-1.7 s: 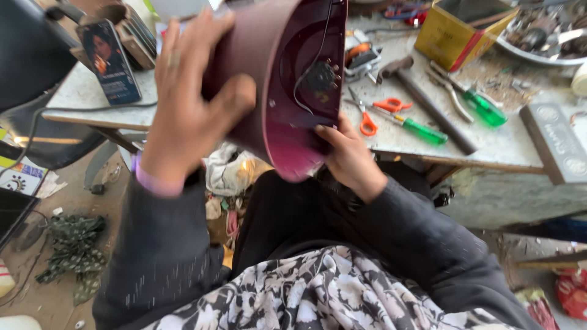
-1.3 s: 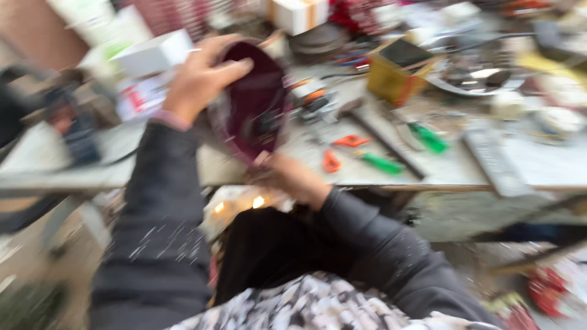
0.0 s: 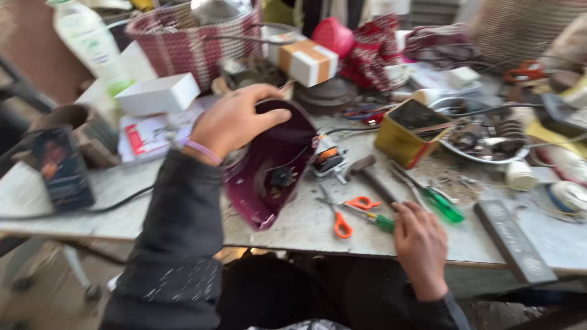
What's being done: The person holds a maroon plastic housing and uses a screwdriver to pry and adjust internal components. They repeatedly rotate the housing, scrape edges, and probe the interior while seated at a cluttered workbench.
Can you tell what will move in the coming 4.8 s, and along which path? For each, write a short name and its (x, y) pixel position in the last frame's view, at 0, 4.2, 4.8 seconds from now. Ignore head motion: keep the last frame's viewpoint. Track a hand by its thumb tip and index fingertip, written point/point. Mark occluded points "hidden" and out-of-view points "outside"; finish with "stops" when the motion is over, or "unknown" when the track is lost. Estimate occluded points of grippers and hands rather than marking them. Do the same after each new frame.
maroon plastic housing: (269, 167) hidden (215, 187)
metal-handled hammer: (383, 192) (351, 206) (378, 195)
right hand: (397, 216)/(397, 204) (371, 240)/(367, 210) (394, 217)/(393, 199)

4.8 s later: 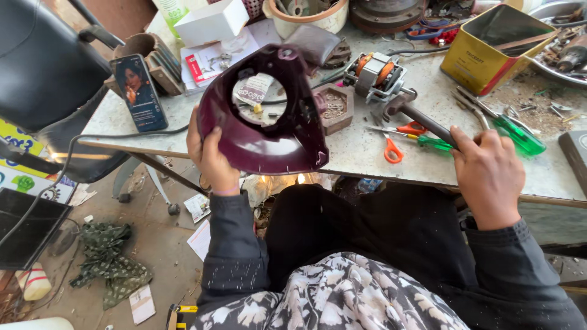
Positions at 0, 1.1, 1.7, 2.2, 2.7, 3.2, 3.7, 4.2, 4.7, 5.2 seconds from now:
maroon plastic housing: (264, 115) (318, 173) (325, 178) (328, 177) (327, 178) (331, 177) (338, 173) (373, 172) (360, 180) (349, 228)
left hand: (215, 130)/(199, 104) (264, 175)/(251, 151) (272, 177)/(259, 151) (274, 177)/(261, 153) (272, 177)/(260, 153) (275, 176)/(263, 154) (277, 190)/(267, 157) (393, 170)/(404, 130) (391, 178)/(406, 136) (296, 237)/(326, 173)
right hand: (451, 151)/(453, 131) (391, 184)/(386, 171) (402, 195)/(400, 169) (403, 190)/(395, 165) (398, 197)/(393, 169) (404, 195)/(399, 166) (413, 179)/(409, 158) (402, 192)/(386, 182) (376, 195)/(367, 196) (387, 210)/(394, 179)

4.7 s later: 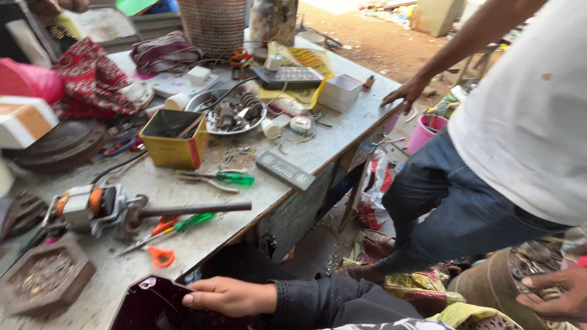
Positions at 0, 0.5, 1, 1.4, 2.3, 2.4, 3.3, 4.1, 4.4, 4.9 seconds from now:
maroon plastic housing: (154, 307) outside outside outside outside outside outside outside outside outside
small green-handled screwdriver: (185, 225) (185, 225) (185, 225) (185, 225) (185, 225) (185, 225) (185, 225) (185, 225) (185, 225) (167, 226)
left hand: (160, 296)/(157, 241) outside outside outside outside outside outside outside outside outside
right hand: (190, 297)/(186, 303) (201, 305)/(189, 273) (198, 327)/(188, 308) (206, 328)/(191, 306) (217, 322)/(198, 292) (215, 322)/(197, 295) (202, 327)/(184, 313) (202, 321)/(183, 310) (213, 292)/(200, 285) (187, 230)/(170, 220)

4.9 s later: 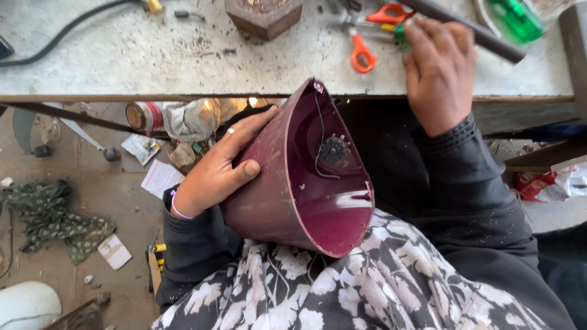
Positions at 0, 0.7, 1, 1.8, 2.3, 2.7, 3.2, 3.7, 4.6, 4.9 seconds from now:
maroon plastic housing: (298, 174) (292, 166) (289, 128) (290, 72) (281, 69) (276, 67) (284, 65) (315, 39) (267, 111) (268, 113)
small green-handled screwdriver: (400, 33) (371, 153) (368, 140) (362, 133) (356, 132) (337, 114) (355, 115) (373, 117) (320, 109) (344, 109)
left hand: (259, 168)/(273, 111) (259, 173)/(248, 107) (269, 158)/(240, 63) (295, 79)/(316, 2) (290, 79)/(306, 7) (279, 80)/(307, 6) (306, 76)/(320, 4) (325, 48)/outside (320, 23)/outside (325, 25)/outside
right hand: (413, 57)/(412, 28) (361, 166)/(365, 157) (358, 153)/(357, 146) (367, 149)/(353, 126) (367, 141)/(356, 127) (366, 136)/(343, 113) (378, 139)/(354, 120) (395, 137)/(361, 122) (368, 138)/(338, 114) (376, 131)/(335, 109)

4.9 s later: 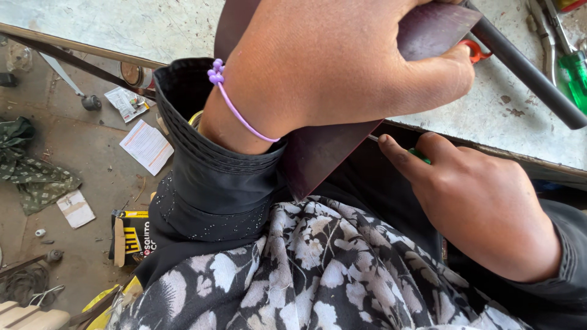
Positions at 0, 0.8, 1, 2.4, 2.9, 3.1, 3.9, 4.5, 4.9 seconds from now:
maroon plastic housing: (330, 142) (330, 156) (330, 160) (333, 173) (329, 161) (331, 151) (322, 139) (316, 129) (315, 131)
small green-handled screwdriver: (413, 153) (432, 191) (419, 186) (428, 169) (415, 163) (409, 160) (388, 151) (385, 163) (376, 157)
right hand: (424, 174)/(385, 137) (425, 198)/(404, 174) (399, 188)/(384, 152) (438, 185)/(401, 146) (413, 185)/(392, 150) (382, 161)/(369, 127) (398, 183)/(390, 145) (396, 185)/(384, 153) (396, 184)/(380, 153)

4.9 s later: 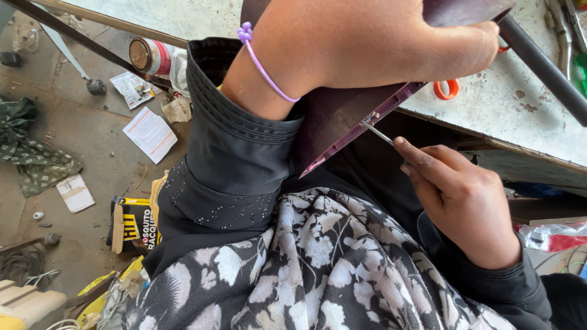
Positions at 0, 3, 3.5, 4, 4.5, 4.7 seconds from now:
maroon plastic housing: (344, 105) hidden hidden hidden (365, 102) (359, 99)
small green-handled screwdriver: (391, 143) (394, 127) (400, 117) (405, 116) (424, 120) (421, 122)
right hand: (408, 171)/(396, 139) (419, 157)/(398, 128) (424, 143)/(403, 118) (441, 145)/(405, 120) (437, 150)/(396, 119) (429, 155)/(405, 137)

